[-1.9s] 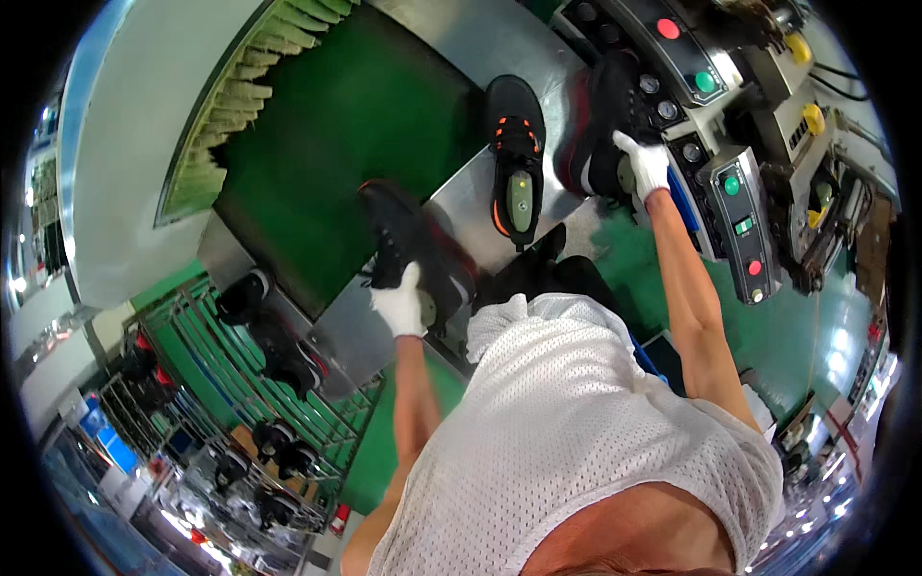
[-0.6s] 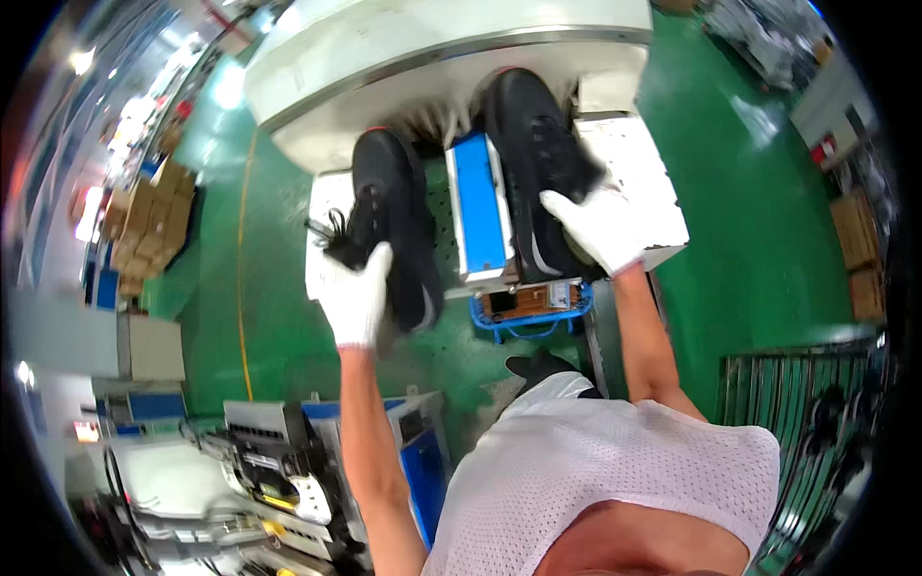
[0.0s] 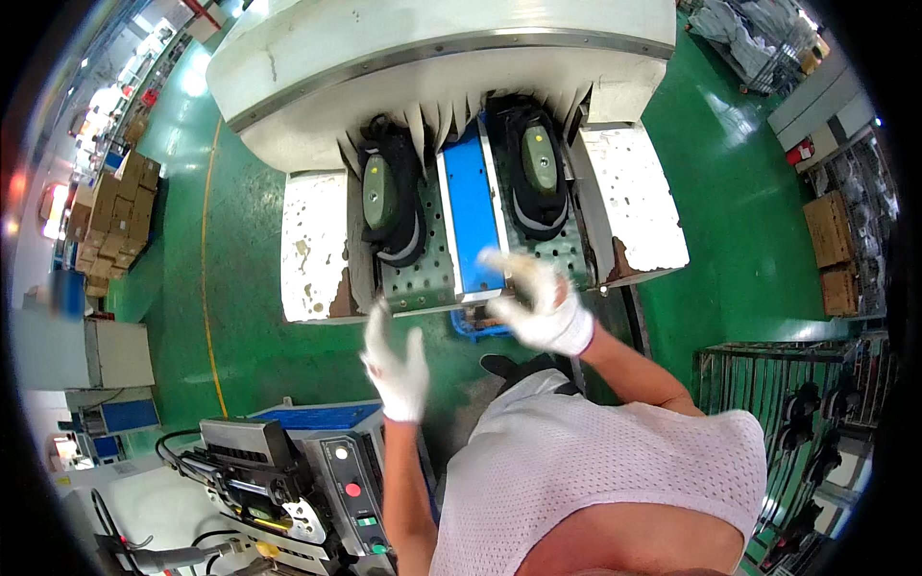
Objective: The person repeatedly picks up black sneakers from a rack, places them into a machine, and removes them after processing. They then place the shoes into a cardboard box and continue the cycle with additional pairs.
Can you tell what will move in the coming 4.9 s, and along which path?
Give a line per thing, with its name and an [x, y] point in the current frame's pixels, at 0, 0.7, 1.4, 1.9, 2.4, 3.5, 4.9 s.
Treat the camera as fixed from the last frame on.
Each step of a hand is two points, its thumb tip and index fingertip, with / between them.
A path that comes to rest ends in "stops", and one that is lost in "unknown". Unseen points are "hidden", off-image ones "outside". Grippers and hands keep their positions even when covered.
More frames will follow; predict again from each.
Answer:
left hand: [413, 332]/[377, 306] [514, 522]/[503, 534] outside outside outside [517, 575]/outside outside
right hand: [494, 301]/[491, 263] outside [518, 565]/[498, 573] [507, 569]/outside [513, 572]/outside outside outside

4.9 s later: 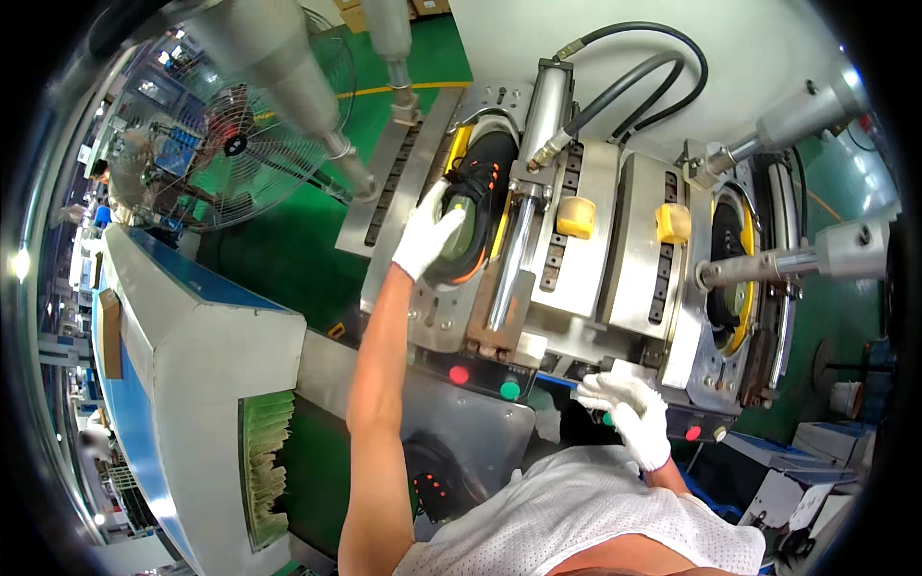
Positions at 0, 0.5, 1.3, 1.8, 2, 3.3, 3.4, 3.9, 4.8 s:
black sneaker with orange accents: [436, 478] [436, 478] [436, 478] [436, 478] [436, 478] [504, 530] [536, 540] outside outside
black sneaker with orange accents: [473, 204] [474, 207] [451, 202] [365, 513] [380, 542] [433, 537] [464, 542] outside [774, 561]
left hand: [465, 212]/[452, 182] [480, 158]/[473, 166] [377, 222]/[400, 239] [343, 522]/[353, 525] [367, 533]/[388, 536] [425, 540]/[407, 526] [446, 546]/[430, 529] outside/[708, 565] outside/[768, 575]
right hand: [615, 409]/[605, 375] [621, 386]/[615, 362] [596, 373]/[596, 344] [378, 465]/[397, 429] [407, 488]/[417, 447] [530, 535]/[529, 525] [558, 554]/[562, 539] outside unknown

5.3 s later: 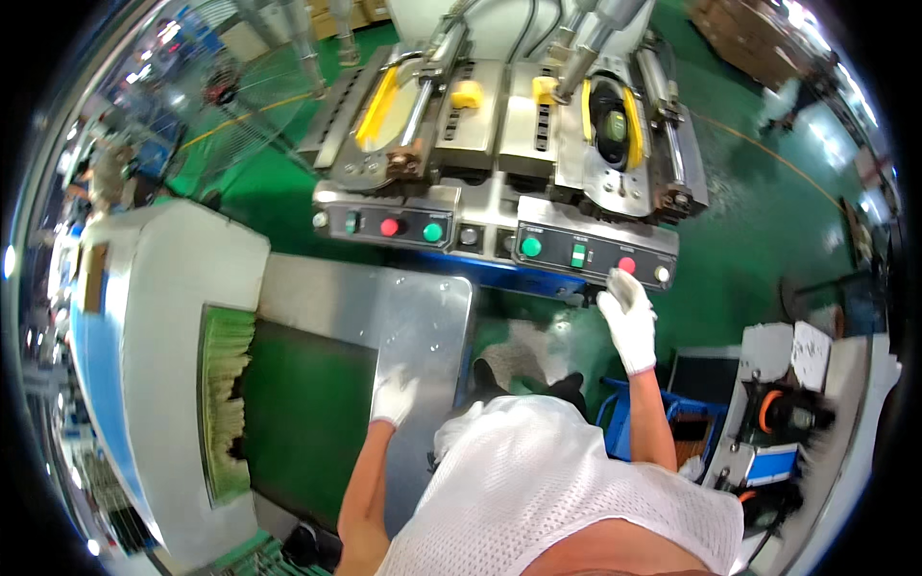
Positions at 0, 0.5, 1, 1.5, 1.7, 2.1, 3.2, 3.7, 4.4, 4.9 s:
black sneaker with red toe tip: [611, 122] [612, 127] [665, 137] [639, 181] [548, 261] [369, 395] [395, 424] [394, 435] [381, 436] [374, 403]
black sneaker with red toe tip: outside outside outside outside outside outside outside outside [291, 519] [391, 473]
left hand: [416, 382]/[404, 369] [409, 433]/[400, 430] [439, 400]/[432, 404] [431, 416]/[422, 420] [416, 429]/[408, 431] [417, 505]/[415, 508] outside outside [277, 514]/[269, 517] [398, 497]/[396, 499]
right hand: [604, 298]/[619, 272] [607, 131]/[634, 124] [643, 88]/[645, 96] [639, 150]/[653, 158] [553, 248]/[563, 244] [378, 396]/[360, 377] [420, 427]/[385, 403] [411, 438]/[389, 412] [410, 437]/[376, 414] [395, 405]/[378, 381]

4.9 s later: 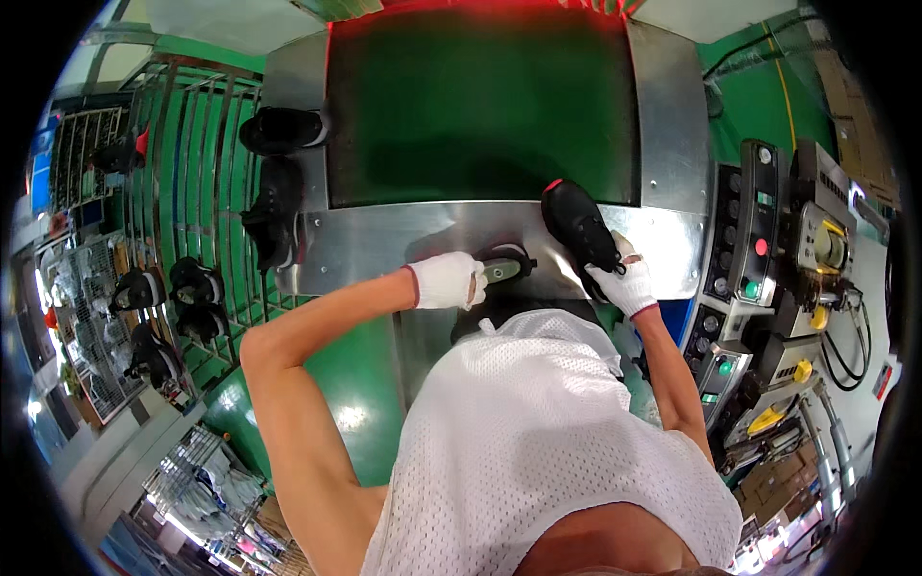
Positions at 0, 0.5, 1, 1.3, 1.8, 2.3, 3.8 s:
black sneaker with red toe tip: [582, 235] [587, 237] [604, 227] [579, 215] [486, 494] [490, 547] [492, 550]
black sneaker with red toe tip: [490, 269] [474, 273] [477, 266] [471, 339] [547, 540] [561, 535] [558, 544]
left hand: [470, 296]/[464, 292] [475, 311]/[428, 290] [483, 263]/[475, 257] [479, 346]/[468, 341] [557, 541]/[551, 547] [566, 539]/[562, 541] [559, 553]/[557, 553]
right hand: [591, 268]/[607, 235] [596, 283]/[626, 237] [614, 247]/[620, 215] [584, 215]/[584, 196] [502, 483]/[468, 475] [494, 544]/[473, 545] [585, 516]/[550, 540]

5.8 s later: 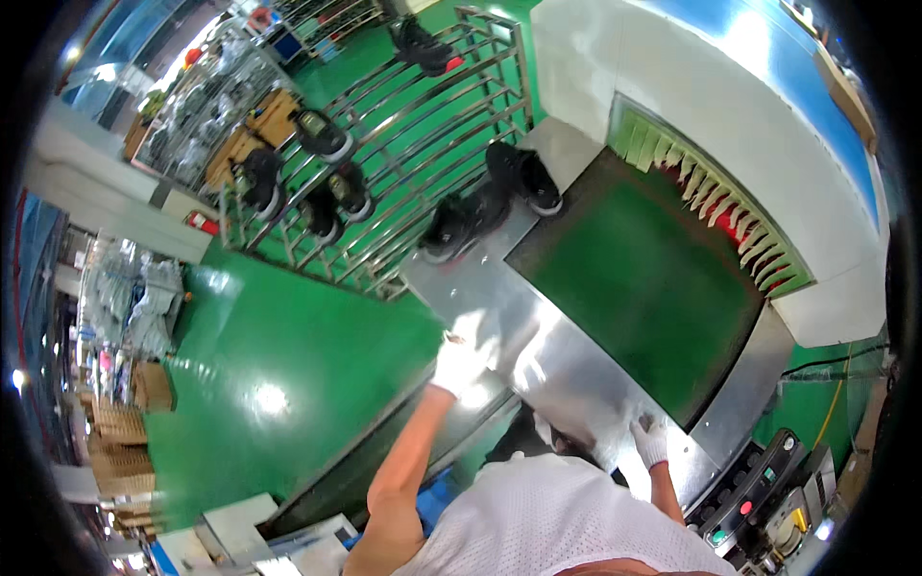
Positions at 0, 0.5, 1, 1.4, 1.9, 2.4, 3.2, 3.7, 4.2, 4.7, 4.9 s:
black sneaker with red toe tip: [425, 48] [425, 48] [427, 60] [440, 73] [579, 364] [591, 407] [593, 399] stops
left hand: [494, 343]/[480, 313] [434, 42]/[398, 28] [411, 21]/[392, 20] [430, 69]/[423, 67] [598, 376]/[595, 372] [598, 421]/[595, 416] [591, 422]/[584, 400] [583, 410]/[583, 409] [544, 390]/[541, 399] [580, 419]/[580, 397] [583, 407]/[583, 387]
right hand: [631, 421]/[644, 412] [653, 475]/[655, 483] [647, 445]/[652, 449] [642, 378]/[651, 376] [645, 345]/[653, 332] [619, 436]/[627, 427] [605, 417]/[608, 404] [602, 405]/[603, 399] [619, 390]/[618, 386] [625, 393]/[620, 389] [630, 393]/[630, 388]

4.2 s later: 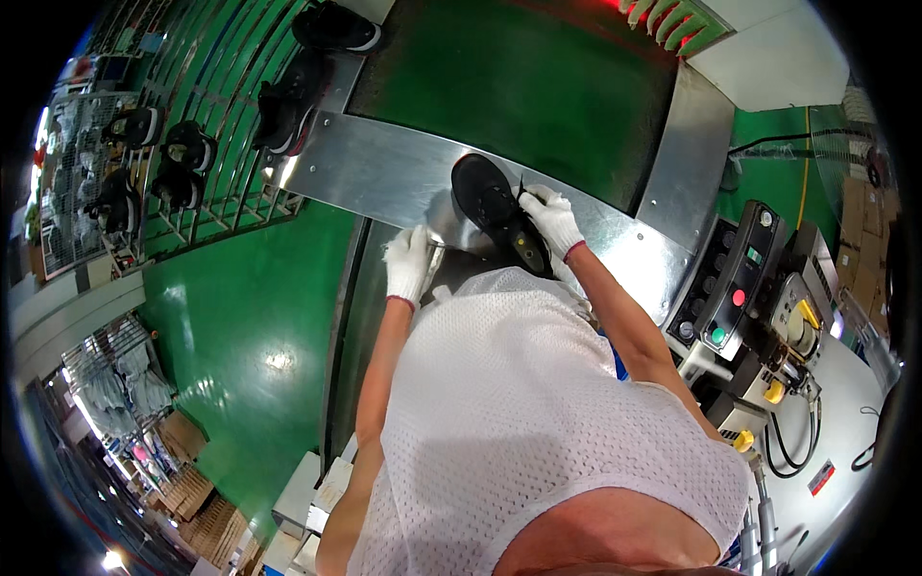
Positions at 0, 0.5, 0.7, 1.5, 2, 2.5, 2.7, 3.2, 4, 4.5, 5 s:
black sneaker with red toe tip: [500, 216] [500, 215] [501, 214] [494, 211] [516, 209] [521, 207] [513, 205] [507, 214] [481, 205] stops
black sneaker with white tongue label: [291, 104] [291, 104] [291, 104] [291, 104] [291, 104] [291, 104] [291, 104] [291, 104] [363, 181] [367, 298] [427, 300]
left hand: [431, 227]/[436, 238] [491, 242]/[481, 219] [487, 229]/[479, 207] [427, 307]/[416, 299] [420, 316]/[414, 311] [414, 345]/[408, 341] [393, 323]/[387, 318] [296, 157]/[278, 140] [375, 218]/[358, 210] [312, 298]/[297, 279] [349, 273]/[364, 263]
right hand: [521, 197]/[523, 193] [527, 198]/[523, 196] [532, 195]/[534, 191] [499, 246]/[518, 204] [520, 229]/[555, 192] [525, 228]/[556, 197] [524, 230]/[553, 204] [508, 238]/[536, 220] [458, 227]/[486, 177] [393, 277]/[373, 288] [450, 279]/[419, 299]

